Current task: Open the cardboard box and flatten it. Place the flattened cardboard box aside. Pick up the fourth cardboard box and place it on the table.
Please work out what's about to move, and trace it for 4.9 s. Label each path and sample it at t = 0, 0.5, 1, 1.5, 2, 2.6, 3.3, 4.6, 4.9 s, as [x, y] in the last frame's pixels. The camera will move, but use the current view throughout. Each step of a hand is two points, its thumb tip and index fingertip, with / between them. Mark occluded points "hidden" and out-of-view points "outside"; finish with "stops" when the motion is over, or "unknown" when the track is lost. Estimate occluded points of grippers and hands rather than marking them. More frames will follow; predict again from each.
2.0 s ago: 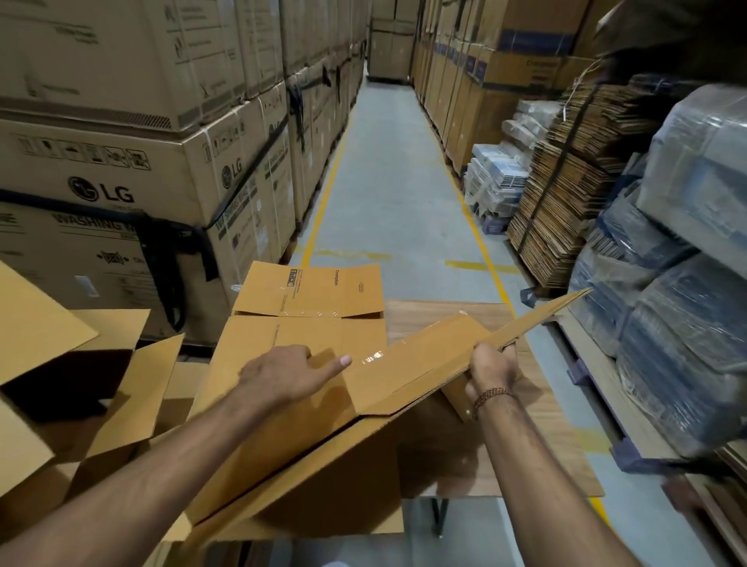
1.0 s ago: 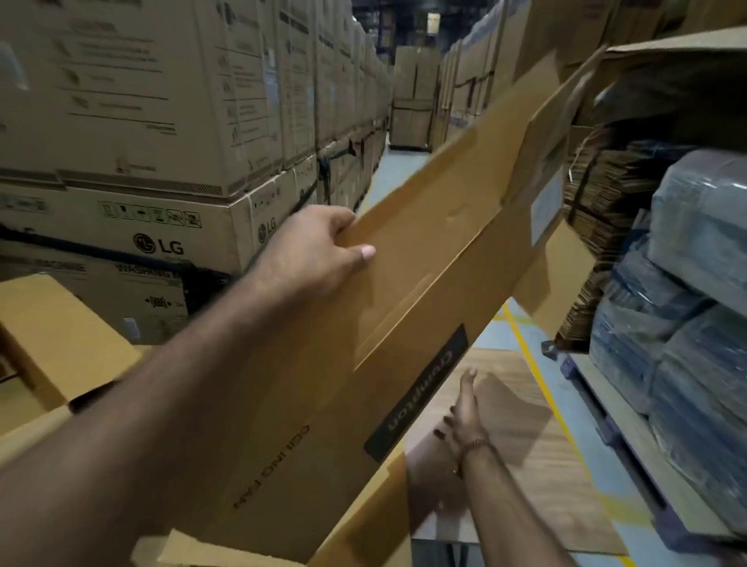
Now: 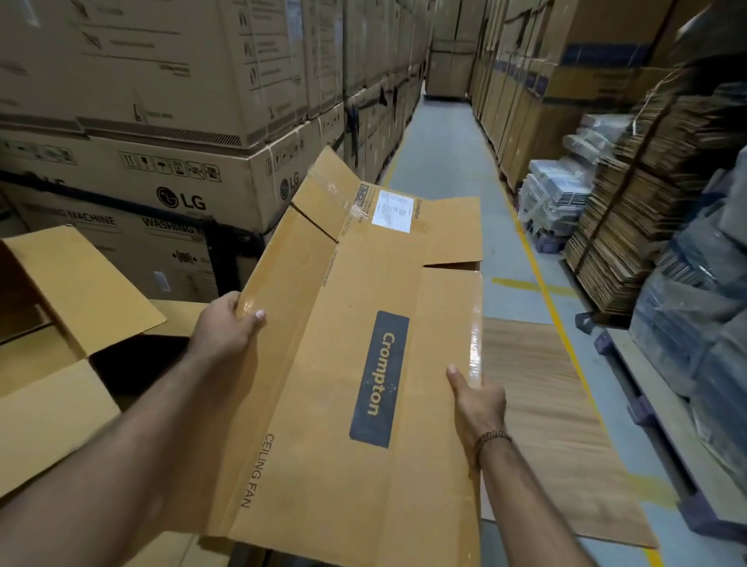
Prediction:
Crompton cardboard box with white label: [344, 368] [326, 373] [328, 385] [326, 388] [322, 377] [281, 341] stops
Crompton cardboard box with clear tape: [41, 345] [41, 345] [41, 345] [41, 345] [41, 345] [41, 345] outside [249, 332] [380, 400]
left hand: [262, 310]/[252, 302] [264, 340]/[253, 337] [256, 383]/[244, 376] [258, 388]/[249, 380] [275, 365]/[262, 355] [175, 413]/[160, 393] outside [200, 364]/[181, 330] [340, 395]/[301, 385]
right hand: [450, 368]/[453, 378] [403, 377]/[408, 383] [399, 403]/[418, 404] [401, 407]/[418, 403] [354, 365]/[367, 365] [234, 393]/[237, 389] [70, 392]/[74, 389] [257, 416]/[287, 398] [343, 441]/[346, 444]

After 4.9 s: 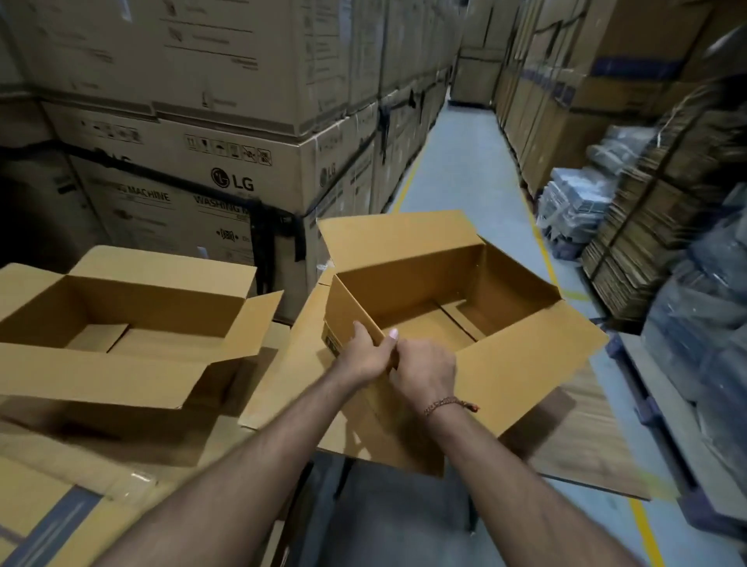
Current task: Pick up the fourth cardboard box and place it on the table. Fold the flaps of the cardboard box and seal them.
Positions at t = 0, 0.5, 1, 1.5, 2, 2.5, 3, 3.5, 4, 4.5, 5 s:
Crompton cardboard box with clear tape: [432, 321] [454, 333] [434, 336] [437, 334] [442, 337] [442, 337] [448, 337] [450, 315] [451, 288] [450, 282] [454, 291]
left hand: [394, 325]/[356, 323] [377, 339]/[366, 330] [344, 315]/[339, 299] [351, 325]/[340, 289] [350, 323]/[341, 291] [352, 319]/[343, 287] [350, 314]/[318, 321] [360, 283]/[353, 302] [348, 262]/[348, 277] [356, 270]/[333, 283] [368, 229]/[344, 221]
right hand: [396, 360]/[397, 363] [396, 365]/[404, 363] [406, 376]/[425, 373] [431, 350]/[448, 336] [562, 374]/[574, 378] [563, 376]/[568, 380] [563, 370]/[591, 387] [571, 348]/[579, 364] [597, 270]/[576, 289] [530, 320]/[564, 316] [549, 264]/[597, 266]

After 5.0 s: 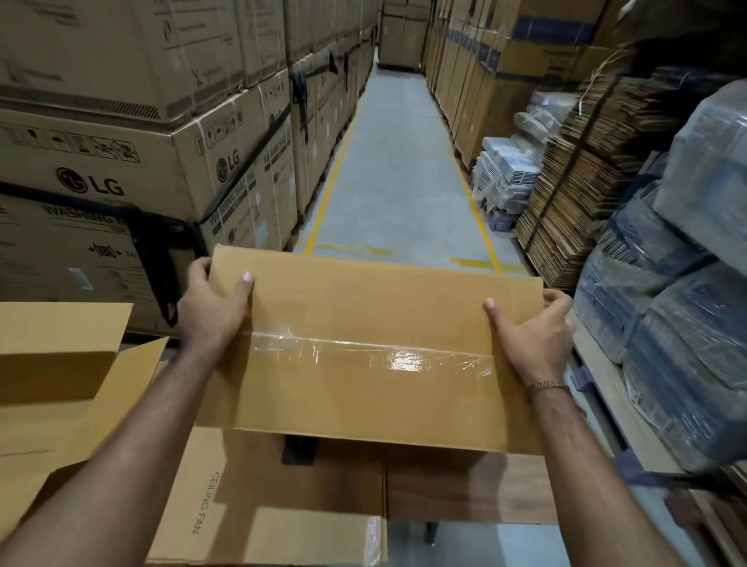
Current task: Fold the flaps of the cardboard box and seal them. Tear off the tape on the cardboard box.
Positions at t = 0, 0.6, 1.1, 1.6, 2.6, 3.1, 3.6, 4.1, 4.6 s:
Crompton cardboard box with clear tape: [373, 351] [370, 371] [359, 369] stops
left hand: [248, 273]/[214, 262] [286, 349]/[254, 324] [287, 352]/[264, 334] [285, 352]/[264, 333] [283, 351]/[263, 335] [283, 352]/[264, 338] [283, 351]/[264, 336] [281, 350]/[263, 337] [270, 351]/[259, 337]
right hand: [489, 300]/[544, 296] [461, 366]/[474, 355] [450, 371]/[456, 367] [466, 369]/[465, 367] [479, 363]/[482, 350] [533, 362]/[522, 352] [556, 367]/[543, 358] [474, 340]/[472, 333] [292, 343]/[302, 348]

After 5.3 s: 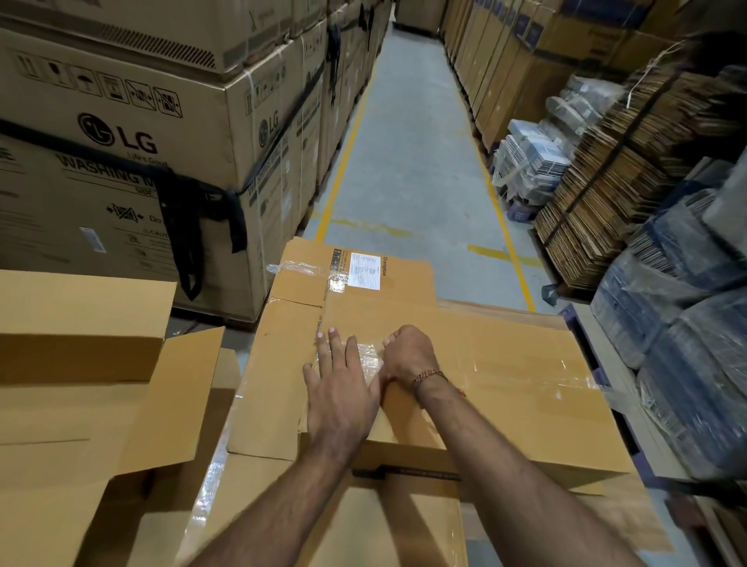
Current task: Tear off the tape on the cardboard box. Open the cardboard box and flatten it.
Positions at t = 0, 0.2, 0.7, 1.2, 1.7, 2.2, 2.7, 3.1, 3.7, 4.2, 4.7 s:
Crompton cardboard box with clear tape: [461, 388] [461, 388] [461, 388] [461, 388] [461, 388] [461, 388] [461, 388] [461, 388] [470, 417] [478, 440] [470, 412]
strip of clear tape: [369, 358] [369, 358] [346, 352] [335, 350] [239, 326] [246, 323] hidden hidden hidden hidden hidden
left hand: [380, 364]/[346, 339] [388, 366]/[346, 337] [356, 357]/[336, 338] [322, 336]/[329, 353] [267, 346]/[275, 345] [270, 332]/[283, 333] [266, 308]/[215, 318] [375, 429]/[366, 347] [365, 430]/[356, 406] outside/[366, 485] [414, 458]/[416, 448]
right hand: [391, 351]/[389, 354] [389, 339]/[390, 344] [359, 338]/[351, 336] [353, 302]/[355, 304] [379, 364]/[380, 357] [384, 364]/[380, 357] [378, 364]/[390, 371] [386, 355]/[394, 364] [509, 386]/[508, 410] [512, 522]/[519, 478] [523, 477]/[515, 452]

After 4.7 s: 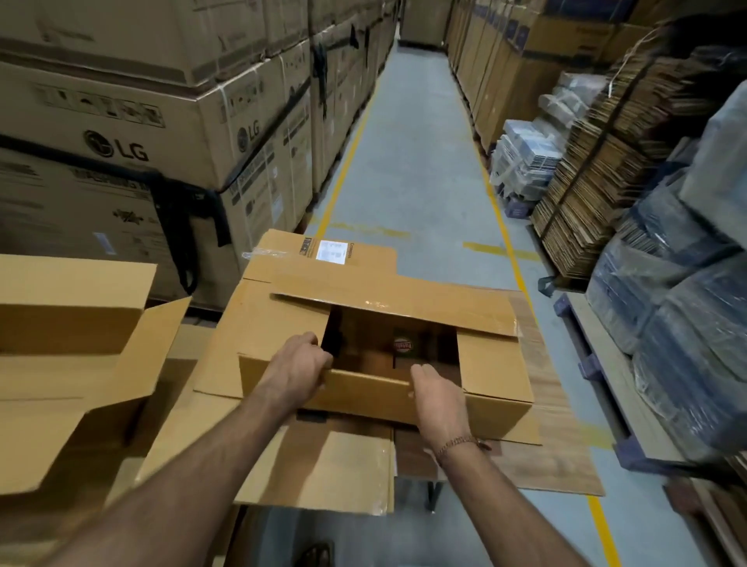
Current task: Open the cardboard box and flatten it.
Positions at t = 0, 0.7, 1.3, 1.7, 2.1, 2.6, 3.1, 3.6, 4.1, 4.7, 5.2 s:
Crompton cardboard box with clear tape: [391, 357] [388, 343] [386, 349] [390, 352] [371, 351] [383, 353] [384, 356] [379, 357] [374, 358] [388, 314] [377, 338]
left hand: [322, 383]/[324, 375] [320, 360]/[327, 355] [323, 359]/[328, 355] [327, 375]/[315, 359] [289, 300]/[260, 299] [261, 337]/[245, 299] [267, 331]/[257, 310] [279, 307]/[258, 295] [317, 259]/[290, 245] [350, 266]/[345, 264] [391, 346]/[397, 304]
right hand: [422, 402]/[414, 380] [419, 301]/[435, 268] [432, 281]/[425, 286] [408, 294]/[417, 274] [448, 342]/[446, 333] [524, 363]/[550, 359] [515, 387]/[522, 387] [526, 381]/[552, 397] [515, 429]/[513, 434] [512, 316]/[510, 315] [500, 284]/[497, 289]

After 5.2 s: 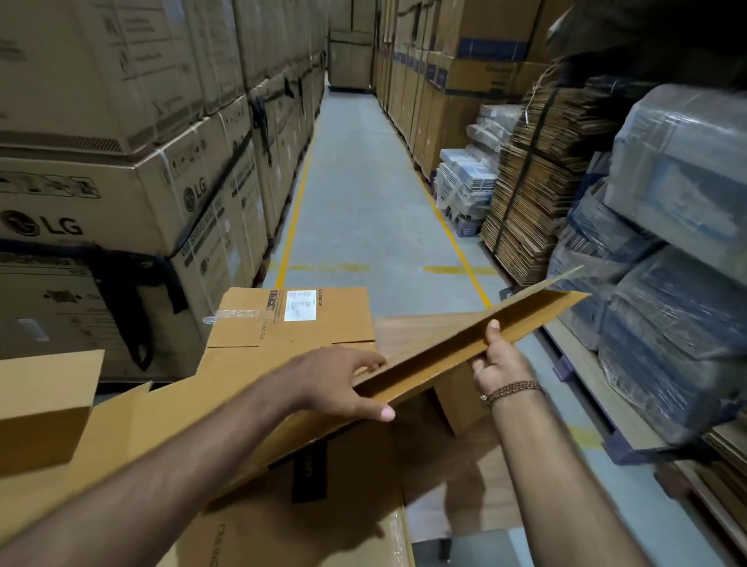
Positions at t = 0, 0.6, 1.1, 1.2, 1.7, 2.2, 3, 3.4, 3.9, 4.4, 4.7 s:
Crompton cardboard box with clear tape: [368, 392] [353, 413] [347, 418] [348, 417] [361, 403] [389, 329] [307, 403] [292, 430] [290, 434] [296, 433] [295, 425]
left hand: [395, 410]/[389, 359] [382, 373]/[364, 358] [331, 342]/[291, 375] [379, 357]/[332, 382] [392, 292]/[380, 285] [346, 193]/[332, 183] [199, 360]/[188, 361] [202, 390]/[194, 390] [199, 434]/[179, 434] [220, 447]/[183, 423] [215, 446]/[181, 423]
right hand: [485, 319]/[482, 324] [457, 359]/[462, 348] [459, 326]/[464, 322] [456, 316]/[465, 314] [505, 246]/[473, 264] [486, 340]/[448, 365] [400, 388]/[403, 395] [377, 418]/[384, 419] [377, 425]/[387, 412] [370, 424]/[384, 416] [363, 422]/[372, 409]

